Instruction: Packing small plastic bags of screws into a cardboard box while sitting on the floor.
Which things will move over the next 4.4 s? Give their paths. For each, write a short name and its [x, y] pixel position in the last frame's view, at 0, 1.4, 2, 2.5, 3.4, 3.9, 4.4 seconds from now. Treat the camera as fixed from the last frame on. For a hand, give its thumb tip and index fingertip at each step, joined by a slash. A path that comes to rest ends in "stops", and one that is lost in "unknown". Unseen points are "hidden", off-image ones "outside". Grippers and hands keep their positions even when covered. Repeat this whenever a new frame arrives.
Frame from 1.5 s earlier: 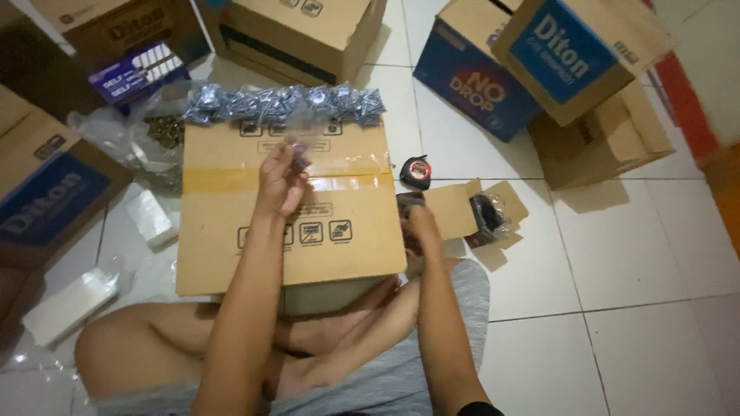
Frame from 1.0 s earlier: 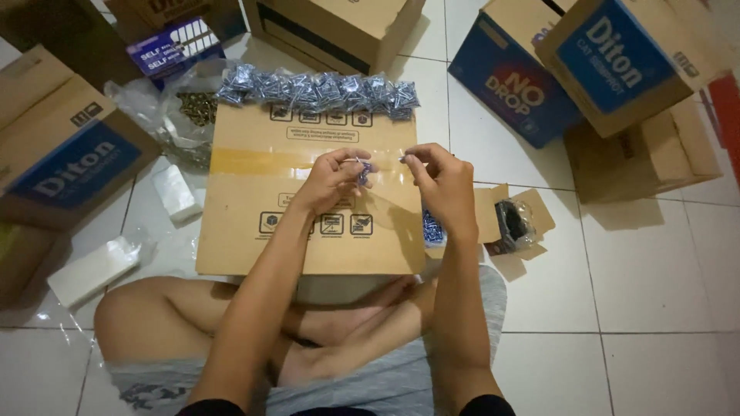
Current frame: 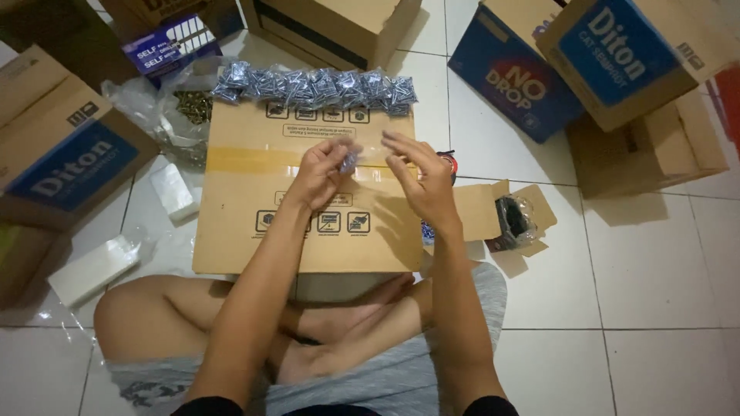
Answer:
small clear plastic bag of screws: [355, 158] [342, 150] [355, 155] [363, 152] [296, 124] [330, 148] [364, 162]
left hand: [343, 147]/[347, 137] [331, 141]/[331, 125] [340, 144]/[344, 132] [348, 148]/[353, 144] [286, 129]/[293, 121] [323, 139]/[327, 129] [352, 157]/[355, 147]
right hand: [388, 153]/[380, 141] [450, 186]/[451, 181] [377, 145]/[376, 142] [372, 131]/[375, 136] [428, 223]/[426, 224] [429, 215]/[430, 209] [404, 145]/[402, 141]

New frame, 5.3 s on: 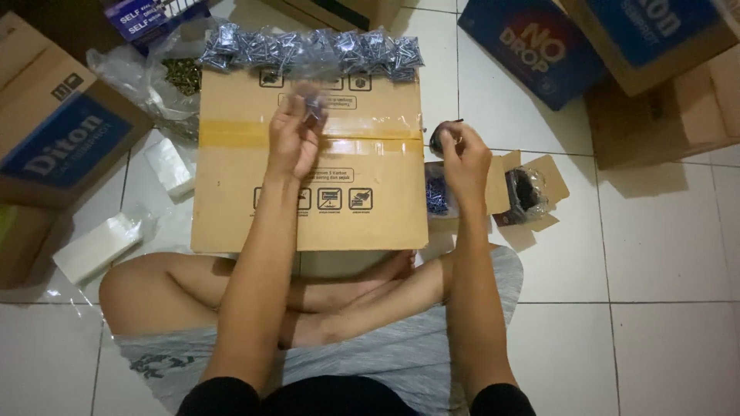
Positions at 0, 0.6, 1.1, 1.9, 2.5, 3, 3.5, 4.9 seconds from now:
small clear plastic bag of screws: [312, 102] [283, 87] [289, 90] [361, 128] [361, 130] [297, 90] [278, 90] [336, 131]
left hand: [299, 96]/[303, 82] [268, 98]/[269, 79] [274, 95]/[276, 78] [347, 121]/[354, 106] [349, 122]/[355, 111] [282, 89]/[288, 80] [264, 90]/[270, 86] [323, 104]/[338, 97]
right hand: [442, 133]/[441, 128] [424, 184]/[428, 185] [432, 190]/[432, 193] [409, 106]/[420, 100] [378, 116]/[375, 119] [441, 163]/[443, 161] [427, 189]/[429, 189] [434, 165]/[435, 160]

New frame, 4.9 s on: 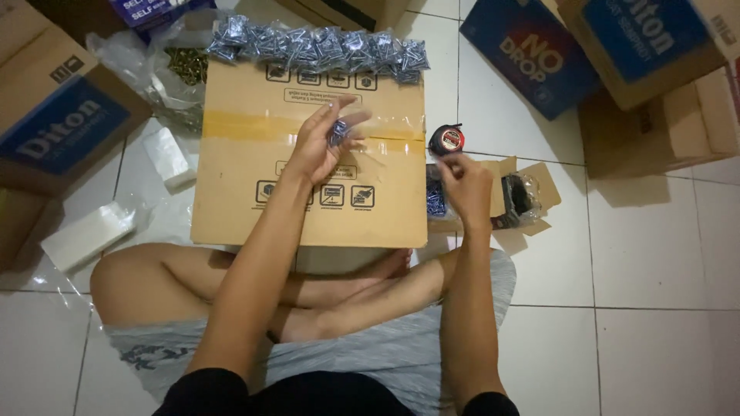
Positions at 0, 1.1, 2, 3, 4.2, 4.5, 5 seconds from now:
small clear plastic bag of screws: [343, 131] [366, 152] [270, 142] [300, 160] [307, 156] [265, 143] [265, 144]
left hand: [333, 103]/[347, 96] [359, 151]/[360, 132] [252, 134]/[258, 131] [290, 148]/[293, 136] [294, 152]/[300, 142] [251, 146]/[257, 137] [250, 146]/[258, 141]
right hand: [440, 169]/[441, 164] [387, 146]/[378, 147] [430, 199]/[426, 201] [422, 158]/[426, 154] [438, 144]/[436, 139] [425, 189]/[426, 193] [426, 185]/[430, 197]

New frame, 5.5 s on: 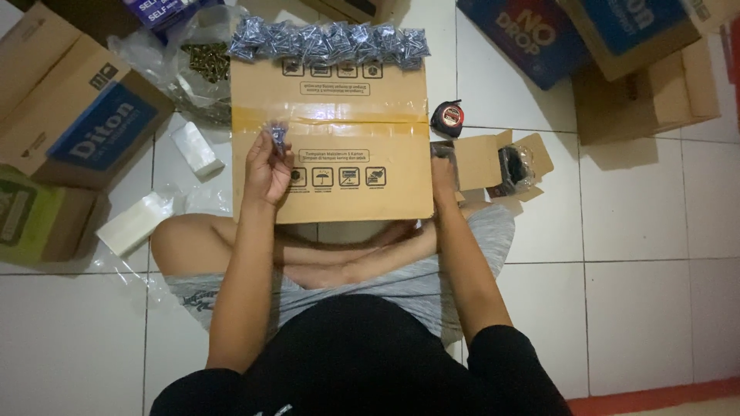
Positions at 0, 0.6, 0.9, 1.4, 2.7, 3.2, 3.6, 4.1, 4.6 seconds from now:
small clear plastic bag of screws: [279, 133] [291, 136] [322, 148] [379, 154] [267, 135] [279, 138] [351, 153] [388, 160] [317, 141]
left hand: [264, 135]/[270, 132] [279, 138]/[283, 126] [312, 147]/[314, 132] [366, 146]/[370, 137] [256, 137]/[261, 133] [266, 138]/[271, 132] [342, 147]/[340, 140] [374, 156]/[378, 146] [307, 137]/[313, 128]
right hand: [430, 163]/[429, 171] [436, 166]/[436, 172] [434, 147]/[434, 142] [403, 145]/[403, 149] [433, 173]/[433, 184] [436, 169]/[436, 177] [435, 147]/[436, 138] [409, 147]/[407, 151] [435, 166]/[440, 168]

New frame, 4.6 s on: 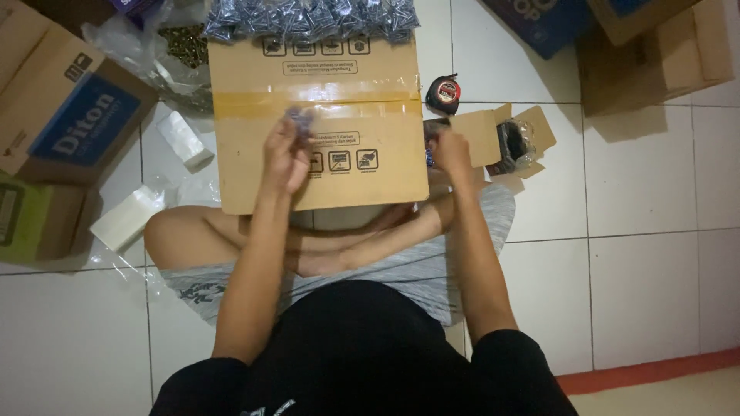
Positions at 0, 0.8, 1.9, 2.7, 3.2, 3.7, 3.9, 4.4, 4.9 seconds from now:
small clear plastic bag of screws: [302, 121] [260, 119] [348, 139] [293, 123] [249, 116] [255, 116] [281, 121] [351, 136] [340, 134]
left hand: [291, 117]/[297, 107] [247, 120]/[252, 113] [337, 138]/[340, 122] [282, 123]/[284, 108] [239, 123]/[241, 113] [243, 120]/[245, 109] [272, 124]/[271, 111] [343, 137]/[345, 125] [333, 131]/[337, 116]
right hand: [432, 141]/[437, 143] [435, 159]/[433, 160] [388, 127]/[382, 116] [429, 119]/[428, 113] [433, 154]/[436, 162] [437, 155]/[441, 144] [446, 129]/[450, 121] [384, 120]/[374, 115] [397, 116]/[390, 117]

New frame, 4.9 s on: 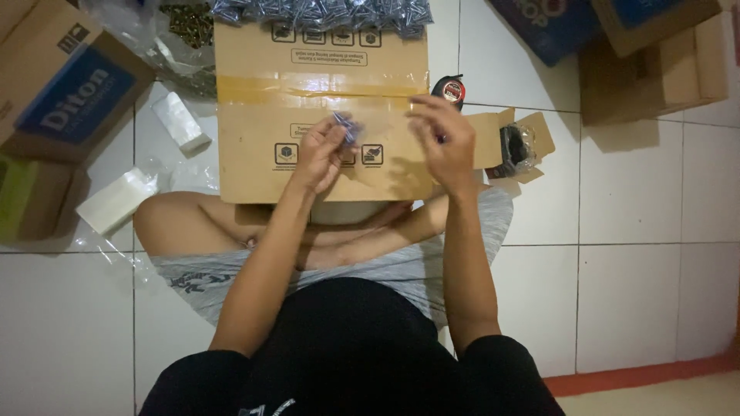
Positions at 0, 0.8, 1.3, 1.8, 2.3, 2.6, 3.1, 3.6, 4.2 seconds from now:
small clear plastic bag of screws: [348, 131] [243, 108] [248, 105] [293, 111] [348, 119] [350, 122] [238, 81] stops
left hand: [341, 127]/[345, 113] [233, 113]/[236, 103] [235, 110]/[240, 99] [286, 111]/[285, 96] [340, 119]/[341, 103] [340, 120]/[340, 103] [228, 85]/[234, 75] stops
right hand: [411, 117]/[405, 117] [444, 154]/[441, 160] [443, 152]/[438, 159] [449, 122]/[449, 116] [387, 116]/[378, 110] [373, 118]/[371, 124] [441, 148]/[440, 145] [434, 140]/[434, 146] [435, 141]/[430, 149]

